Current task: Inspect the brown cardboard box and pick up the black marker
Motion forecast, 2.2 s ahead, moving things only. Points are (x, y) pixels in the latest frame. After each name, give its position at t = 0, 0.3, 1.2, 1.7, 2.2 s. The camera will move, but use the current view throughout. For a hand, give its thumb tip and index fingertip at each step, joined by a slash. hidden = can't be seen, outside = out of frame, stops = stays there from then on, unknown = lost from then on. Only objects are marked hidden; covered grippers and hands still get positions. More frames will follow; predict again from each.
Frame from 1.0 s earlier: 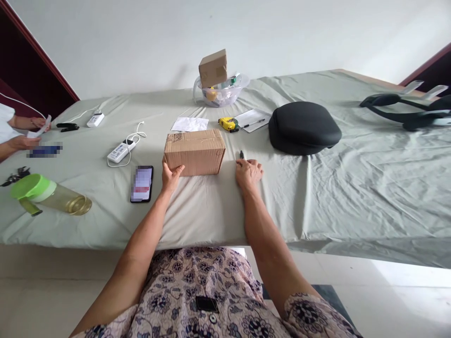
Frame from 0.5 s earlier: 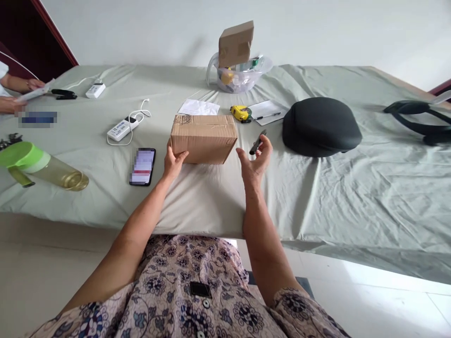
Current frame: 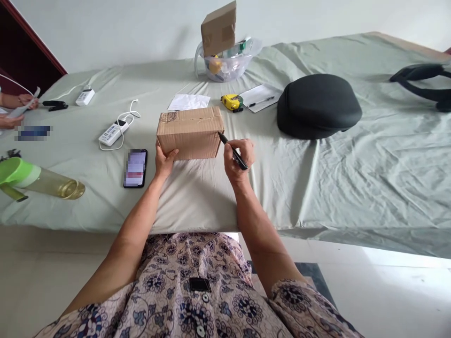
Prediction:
black marker: (233, 152) (236, 151) (236, 149) (243, 148) (245, 145)
right hand: (228, 145)/(225, 149) (231, 142)/(228, 149) (231, 144)/(228, 148) (238, 140)/(234, 143) (234, 148)/(244, 140)

